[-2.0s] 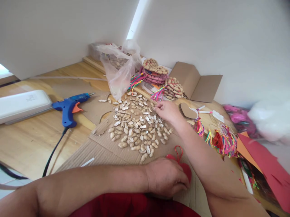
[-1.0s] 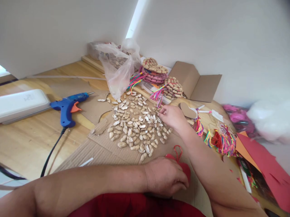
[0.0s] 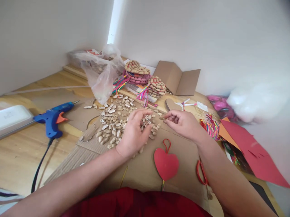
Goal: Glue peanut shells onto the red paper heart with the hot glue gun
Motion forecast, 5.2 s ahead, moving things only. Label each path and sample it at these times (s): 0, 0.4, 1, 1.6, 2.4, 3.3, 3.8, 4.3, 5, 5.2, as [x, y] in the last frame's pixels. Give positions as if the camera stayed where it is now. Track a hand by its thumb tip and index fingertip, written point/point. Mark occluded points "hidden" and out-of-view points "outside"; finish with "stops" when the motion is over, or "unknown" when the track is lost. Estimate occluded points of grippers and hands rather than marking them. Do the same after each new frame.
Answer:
peanut shell: hidden hidden hidden hidden hidden hidden [137, 110] [147, 111] [152, 130] [152, 130]
left hand: [152, 123]/[153, 114] [170, 190]/[172, 187] [161, 169]/[160, 170] [161, 167]/[162, 168] [162, 167]/[162, 168] [162, 166]/[162, 168] [161, 167]/[161, 168] [154, 137]/[154, 136] [153, 129]/[150, 131] [153, 130]/[150, 131]
right hand: [166, 121]/[164, 120] [150, 113]/[150, 114] [143, 104]/[143, 104] [151, 113]/[150, 114] [151, 112]/[150, 113] [150, 112]/[149, 112] [137, 112]/[138, 111] [148, 112]/[150, 114] [153, 132]/[153, 132] [154, 132]/[153, 134]

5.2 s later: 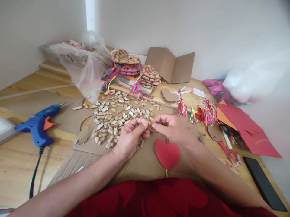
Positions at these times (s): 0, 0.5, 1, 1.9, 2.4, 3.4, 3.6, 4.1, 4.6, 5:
peanut shell: hidden hidden hidden hidden hidden [138, 110] [138, 110] [145, 108] [147, 124] [147, 127]
left hand: [150, 123]/[147, 124] [152, 125]/[149, 128] [151, 124]/[149, 126] [153, 126]/[150, 125] [155, 128]/[151, 124] [163, 152]/[167, 151] [163, 151]/[167, 150] [154, 133]/[155, 130] [148, 122]/[147, 120] [150, 123]/[149, 121]
right hand: [152, 125]/[151, 127] [154, 128]/[156, 130] [155, 127]/[156, 128] [155, 133]/[151, 131] [156, 130]/[151, 127] [141, 110]/[141, 110] [140, 110]/[140, 111] [145, 108]/[147, 109] [152, 124]/[150, 123] [149, 129]/[148, 125]

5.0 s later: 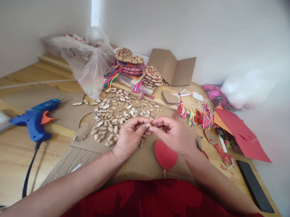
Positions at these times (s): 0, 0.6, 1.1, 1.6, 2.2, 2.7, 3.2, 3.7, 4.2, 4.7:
peanut shell: [149, 127] [163, 114] [163, 114] hidden hidden hidden hidden hidden hidden hidden
left hand: [152, 123]/[150, 121] [151, 128]/[153, 125] [157, 141]/[166, 141] [160, 146]/[168, 145] [159, 145]/[167, 144] stops
right hand: [150, 129]/[149, 125] [166, 116]/[164, 115] [169, 109]/[167, 110] [135, 106]/[129, 107] [136, 105]/[129, 106] [133, 99]/[133, 101] [142, 102]/[142, 103] [140, 102]/[140, 103] [140, 102]/[141, 104] [143, 99]/[142, 103]

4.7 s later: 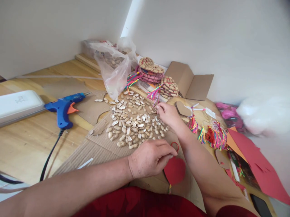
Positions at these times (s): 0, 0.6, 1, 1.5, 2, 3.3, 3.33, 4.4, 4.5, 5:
right hand: [158, 107]/[155, 110] [160, 111]/[158, 111] [162, 125]/[161, 121] [162, 114]/[160, 113] [161, 114]/[160, 114] [159, 119]/[158, 119] [160, 118]/[159, 118] [162, 119]/[161, 120] [163, 119]/[162, 119] [164, 124]/[161, 123]

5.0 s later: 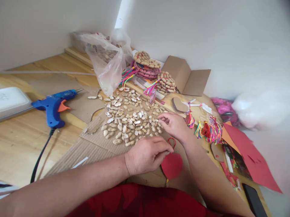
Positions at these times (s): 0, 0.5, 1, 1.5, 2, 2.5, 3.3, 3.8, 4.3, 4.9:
peanut shell: hidden hidden hidden hidden [153, 119] [158, 120] [160, 126] stops
left hand: [167, 152]/[175, 154] [168, 152]/[174, 154] [167, 152]/[174, 154] [167, 152]/[174, 154] [167, 147]/[172, 148] [159, 131]/[157, 122] [163, 129]/[160, 124] [162, 128]/[159, 123] [162, 124]/[156, 121] [166, 130]/[161, 132]
right hand: [161, 121]/[158, 119] [159, 118]/[157, 120] [159, 119]/[157, 121] [156, 120]/[154, 119] [156, 120]/[153, 119] [160, 121]/[158, 120] [162, 125]/[160, 125] [164, 125]/[161, 127] [166, 126]/[167, 131] [162, 124]/[160, 124]

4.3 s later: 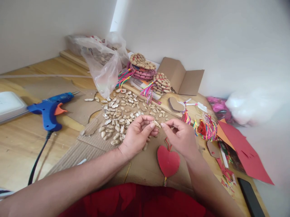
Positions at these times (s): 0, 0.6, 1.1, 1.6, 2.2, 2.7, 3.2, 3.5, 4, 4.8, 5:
left hand: [158, 123]/[153, 120] [162, 129]/[158, 131] [167, 147]/[167, 151] [167, 148]/[166, 151] [167, 149]/[166, 152] [168, 149]/[166, 152] [167, 149]/[166, 152] [167, 149]/[166, 152] [170, 157]/[167, 159] [169, 155]/[167, 157] [170, 157]/[168, 159]
right hand: [162, 125]/[163, 130] [158, 123]/[156, 124] [148, 113]/[145, 113] [148, 113]/[146, 112] [152, 115]/[148, 115] [149, 115]/[148, 117] [150, 114]/[149, 115] [149, 116]/[148, 116] [152, 128]/[150, 125] [154, 116]/[153, 118] [154, 119]/[153, 119]

